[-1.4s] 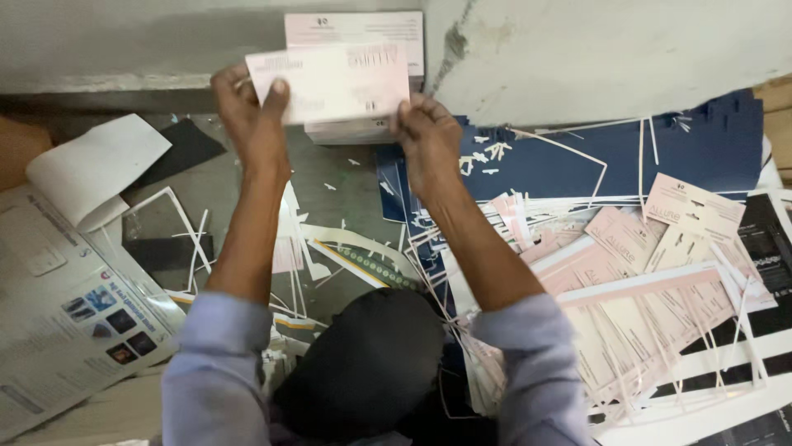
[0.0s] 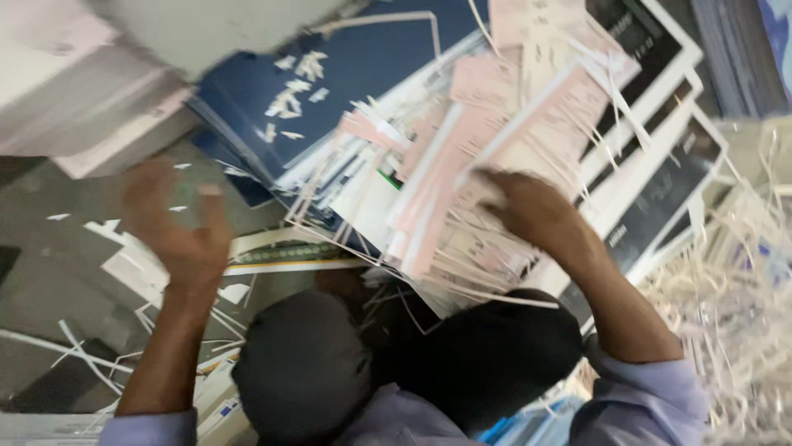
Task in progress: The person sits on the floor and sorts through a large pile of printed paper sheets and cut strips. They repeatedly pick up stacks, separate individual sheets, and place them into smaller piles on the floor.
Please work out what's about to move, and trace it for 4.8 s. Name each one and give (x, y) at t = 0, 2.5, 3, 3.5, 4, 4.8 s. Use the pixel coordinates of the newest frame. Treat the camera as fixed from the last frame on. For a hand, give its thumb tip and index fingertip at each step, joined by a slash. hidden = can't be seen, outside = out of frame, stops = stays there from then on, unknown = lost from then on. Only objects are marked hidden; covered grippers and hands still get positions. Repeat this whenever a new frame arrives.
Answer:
bunch of pink Allure cards: (551, 31) (551, 31) (560, 71) (566, 96) (566, 129) (579, 128)
left hand: (208, 181)/(170, 161) (490, 111)/(492, 77) (490, 127)/(487, 73) (495, 127)/(497, 73) (469, 128)/(474, 103) (497, 115)/(500, 110)
right hand: (480, 207)/(475, 170) (741, 410)/(775, 414) (521, 78)/(562, 51) (562, 153)/(556, 110) (571, 134)/(571, 110) (550, 121)/(544, 101)

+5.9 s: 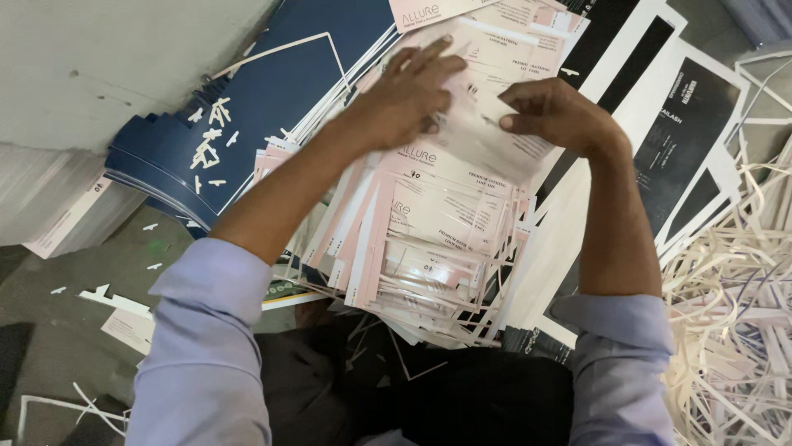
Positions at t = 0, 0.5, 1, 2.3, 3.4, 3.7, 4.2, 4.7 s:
bunch of pink Allure cards: (489, 134) (456, 133) (482, 106) (580, 85) (742, 77) (569, 76) (620, 45) (506, 93)
left hand: (429, 122)/(428, 118) (453, 91)/(456, 75) unknown
right hand: (503, 128)/(494, 112) (512, 163)/(475, 146) (521, 149)/(523, 136) (558, 130)/(569, 110) (667, 117)/(712, 93) (560, 115)/(562, 104) (595, 95)/(603, 83) (526, 119)/(528, 105)

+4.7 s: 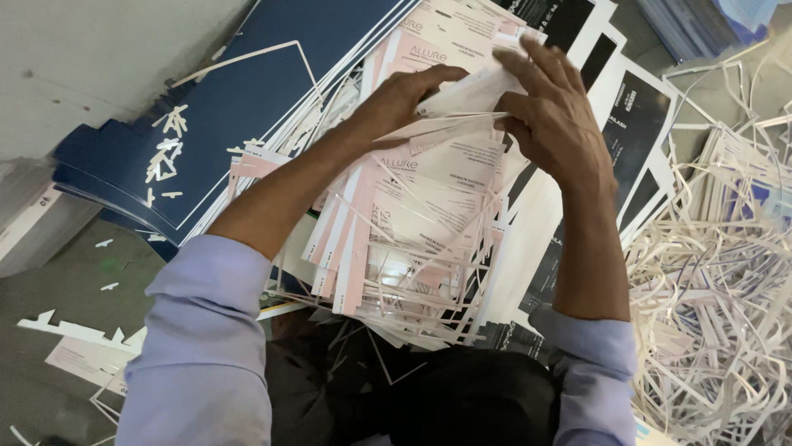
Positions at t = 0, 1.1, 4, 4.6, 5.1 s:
bunch of pink Allure cards: (476, 99) (513, 96) (433, 182) (482, 169) (501, 148)
pink die-cut sheets with white borders: (431, 180) (400, 158) (403, 223) (403, 223) (400, 192)
left hand: (444, 112)/(462, 74) (402, 87)/(383, 65) (459, 60)/(461, 40) (491, 150)/(498, 123) (346, 175)/(326, 144)
right hand: (497, 124)/(499, 111) (512, 164)/(515, 147) (476, 201)/(476, 196) (494, 190)/(535, 159) (525, 184)/(557, 167)

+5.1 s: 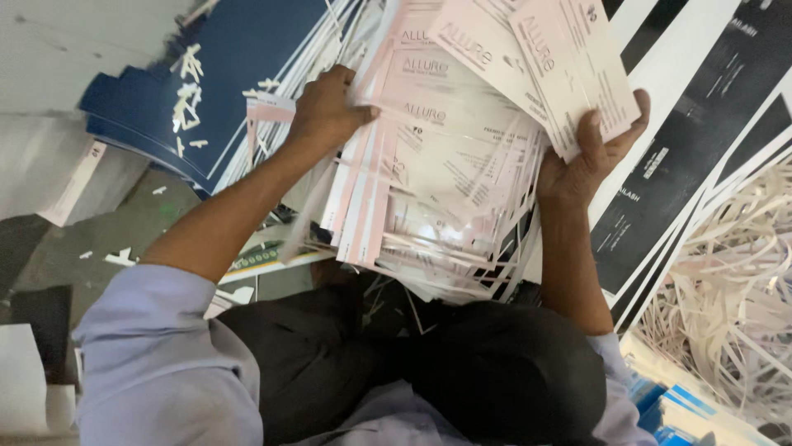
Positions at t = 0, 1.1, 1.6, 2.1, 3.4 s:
bunch of pink Allure cards: (563, 68) (609, 30) (608, 38) (596, 38) (570, 39)
pink die-cut sheets with white borders: (439, 130) (460, 91) (458, 99) (448, 86) outside
left hand: (376, 112)/(353, 77) (410, 82)/(369, 33) (392, 78)/(371, 54) (383, 83)/(366, 49) outside
right hand: (591, 115)/(641, 90) (620, 108)/(647, 92) (617, 110)/(644, 94) (609, 111)/(645, 96) (593, 111)/(636, 87)

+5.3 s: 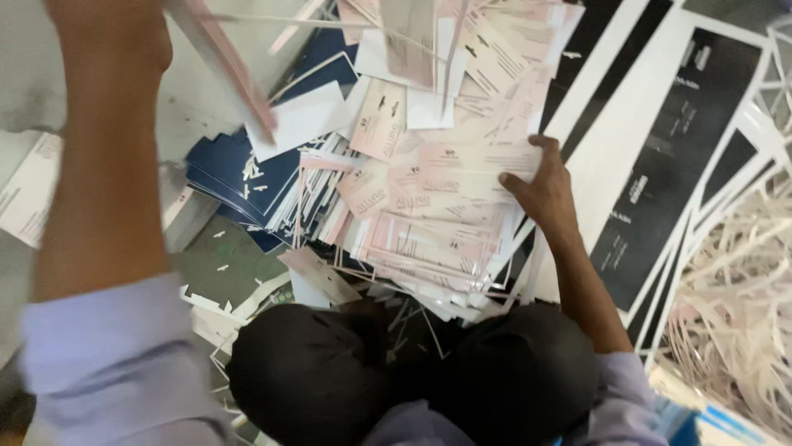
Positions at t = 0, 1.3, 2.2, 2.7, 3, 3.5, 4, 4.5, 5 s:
bunch of pink Allure cards: (476, 173) (431, 159) (431, 159) (431, 159) (431, 159) (454, 176) (453, 173) (599, 44) (527, 33)
pink die-cut sheets with white borders: (309, 43) (443, 108) (769, 378) hidden hidden hidden hidden hidden hidden
small bunch of white-backed pink cards: (415, 68) (415, 68) (415, 68) (415, 68) (415, 68) (415, 68) (441, 89) (445, 84) (437, 82)
left hand: outside outside (636, 248)/(686, 170) (546, 169)/(580, 121) (489, 124)/(467, 100) (457, 209)/(471, 150) (438, 90)/(464, 59) (438, 97)/(475, 73) (433, 101)/(457, 102)
right hand: (504, 179)/(538, 142) (529, 121)/(535, 83) outside unknown

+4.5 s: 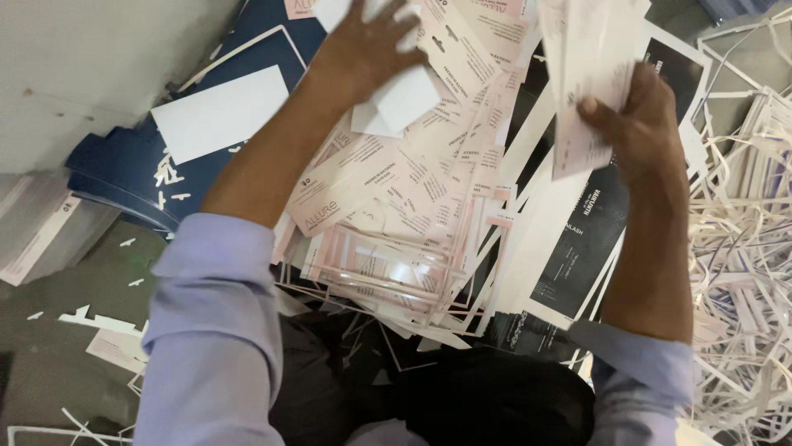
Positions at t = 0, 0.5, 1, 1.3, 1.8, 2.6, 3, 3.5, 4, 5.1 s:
bunch of pink Allure cards: (592, 74) (496, 36) (445, 33) (399, 97) (420, 120) (361, 119) (465, 93) (535, 69) (614, 58) (596, 82)
small bunch of white-backed pink cards: (390, 81) (389, 75) (360, 77) (358, 79) hidden hidden hidden hidden hidden hidden
single pink Allure card: (305, 124) (305, 124) (305, 124) (305, 124) (305, 124) (305, 124) (329, 86) (360, 26) (529, 44) (543, 90)
left hand: (379, 81)/(423, 58) (375, 89)/(402, 94) (330, 81)/(331, 83) (395, 124)/(390, 122) unknown
right hand: (577, 98)/(594, 72) (486, 32)/(510, 9) (451, 49)/(476, 13) (435, 75)/(422, 64) (483, 100)/(472, 80) (415, 106)/(410, 95) (466, 114)/(485, 89) (487, 112)/(509, 94) (505, 114)/(524, 96) (488, 123)/(508, 103)

